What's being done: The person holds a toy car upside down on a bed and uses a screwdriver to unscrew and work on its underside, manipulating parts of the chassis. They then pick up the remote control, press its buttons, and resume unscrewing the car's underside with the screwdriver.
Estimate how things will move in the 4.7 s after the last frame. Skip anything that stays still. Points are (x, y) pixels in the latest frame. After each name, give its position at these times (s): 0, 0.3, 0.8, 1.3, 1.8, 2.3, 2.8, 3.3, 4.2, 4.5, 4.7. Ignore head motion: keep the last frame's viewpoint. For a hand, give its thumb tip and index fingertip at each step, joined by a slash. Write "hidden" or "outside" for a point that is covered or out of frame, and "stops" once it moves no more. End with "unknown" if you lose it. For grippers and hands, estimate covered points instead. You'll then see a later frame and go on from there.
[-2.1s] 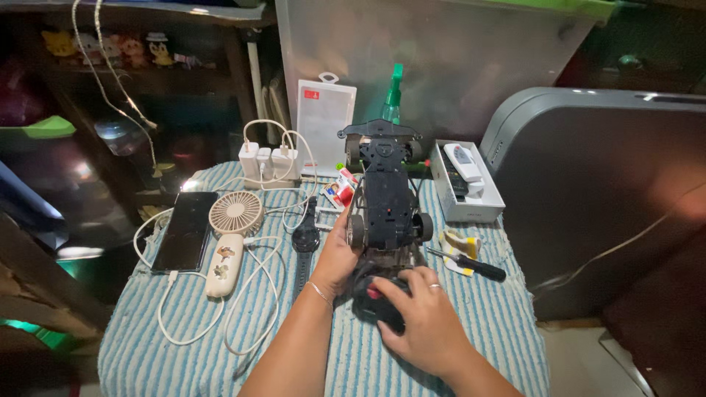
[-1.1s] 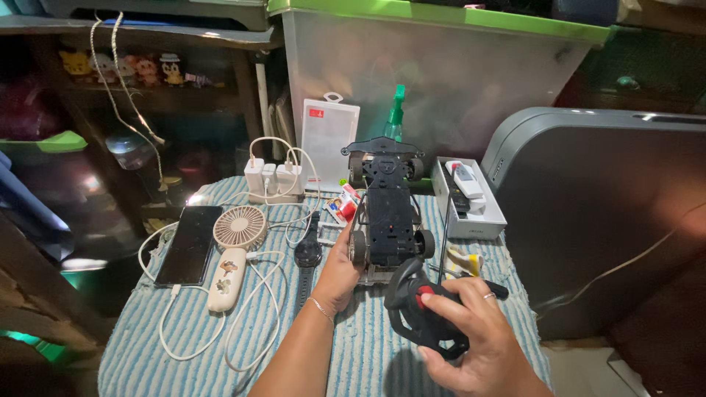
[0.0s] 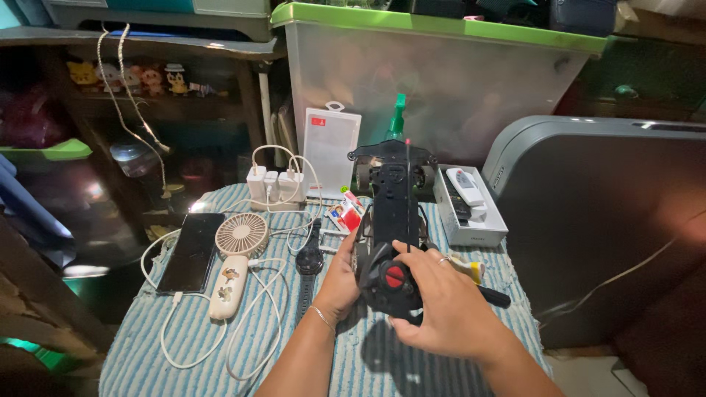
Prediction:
colorful toy race car: (393, 216) (398, 214) (402, 220) (405, 219) (408, 222) (401, 217) (394, 219) stops
black remote control with red buttons: (397, 283) (397, 286) (407, 305) (408, 315) (408, 311) (426, 305) (428, 330) (434, 351) (425, 340) stops
right hand: (396, 323)/(400, 263) (397, 327)/(401, 266) (407, 346)/(408, 280) (406, 356)/(409, 292) (403, 352)/(408, 288) (422, 348)/(437, 275) (429, 376)/(429, 310) (434, 396)/(435, 327) (426, 391)/(423, 330) (429, 385)/(427, 315) (430, 384)/(425, 317)

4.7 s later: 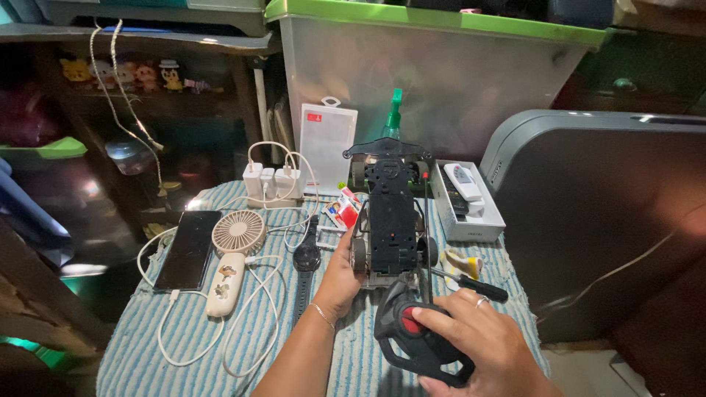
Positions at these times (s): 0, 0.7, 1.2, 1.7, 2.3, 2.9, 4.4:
colorful toy race car: (390, 216) (393, 217) (401, 235) (403, 242) stops
black remote control with red buttons: (421, 335) (420, 333) (432, 317) (432, 306) (404, 311) stops
left hand: (377, 269)/(368, 219) (378, 264)/(370, 221) (379, 275)/(378, 242) (383, 267)/(384, 253) (388, 309)/(382, 280) (386, 294)/(385, 282) (392, 312)/(387, 280)
right hand: (427, 380)/(422, 312) (423, 379)/(420, 319) (429, 359)/(442, 286) (428, 346)/(452, 265) (431, 314)/(420, 290) (430, 305)/(415, 290) (433, 312)/(421, 288)

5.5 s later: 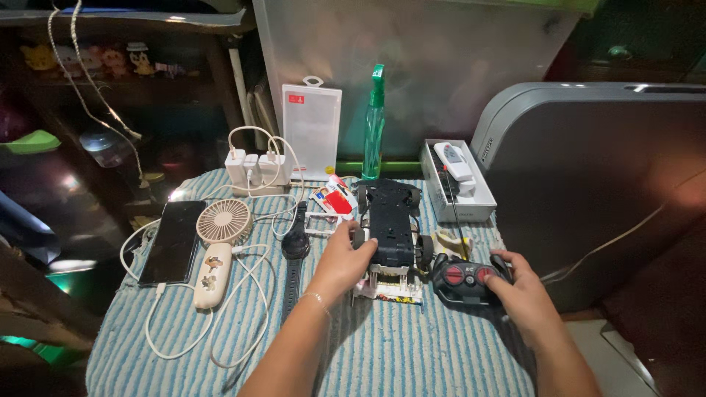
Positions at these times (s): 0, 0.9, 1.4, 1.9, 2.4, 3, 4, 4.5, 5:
colorful toy race car: (389, 234) (392, 214) (396, 230) (397, 220) (384, 208) (413, 234) (376, 234) stops
black remote control with red buttons: (469, 280) (487, 272) (487, 272) (487, 272) (487, 272) (487, 272) (467, 282) (408, 202) (386, 204)
left hand: (374, 240)/(356, 223) (345, 218)/(379, 216) (362, 234)/(388, 234) (330, 224)/(369, 219) (362, 232)/(359, 212) (361, 231)/(368, 218) (354, 237)/(359, 213) (347, 242)/(351, 207) (352, 242)/(351, 203)
right hand: (484, 274)/(489, 253) (435, 235)/(422, 221) (417, 205)/(414, 195) (419, 202)/(426, 185) (402, 223)/(414, 189) (437, 196)/(403, 197) (472, 285)/(474, 261) (417, 205)/(420, 191) (397, 215)/(400, 208)

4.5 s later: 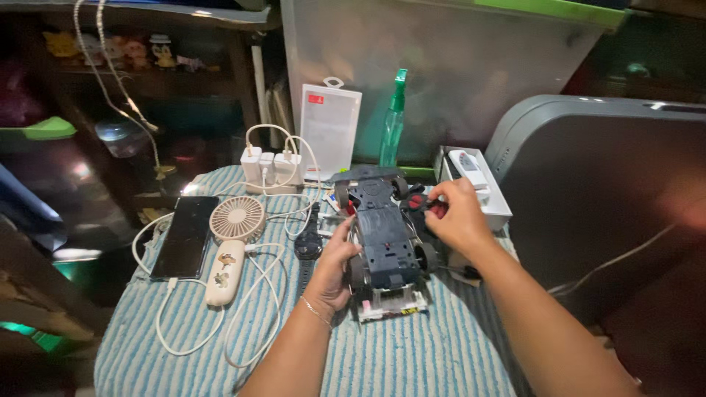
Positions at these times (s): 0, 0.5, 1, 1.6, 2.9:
black remote control with red buttons: (426, 212) (410, 213) stops
black-handled screwdriver: hidden hidden (490, 276) (474, 270) (432, 200)
right hand: (428, 213)/(432, 200) (409, 223)/(412, 216) (395, 252)/(410, 215) (476, 275)/(477, 259) (446, 208)/(445, 193)

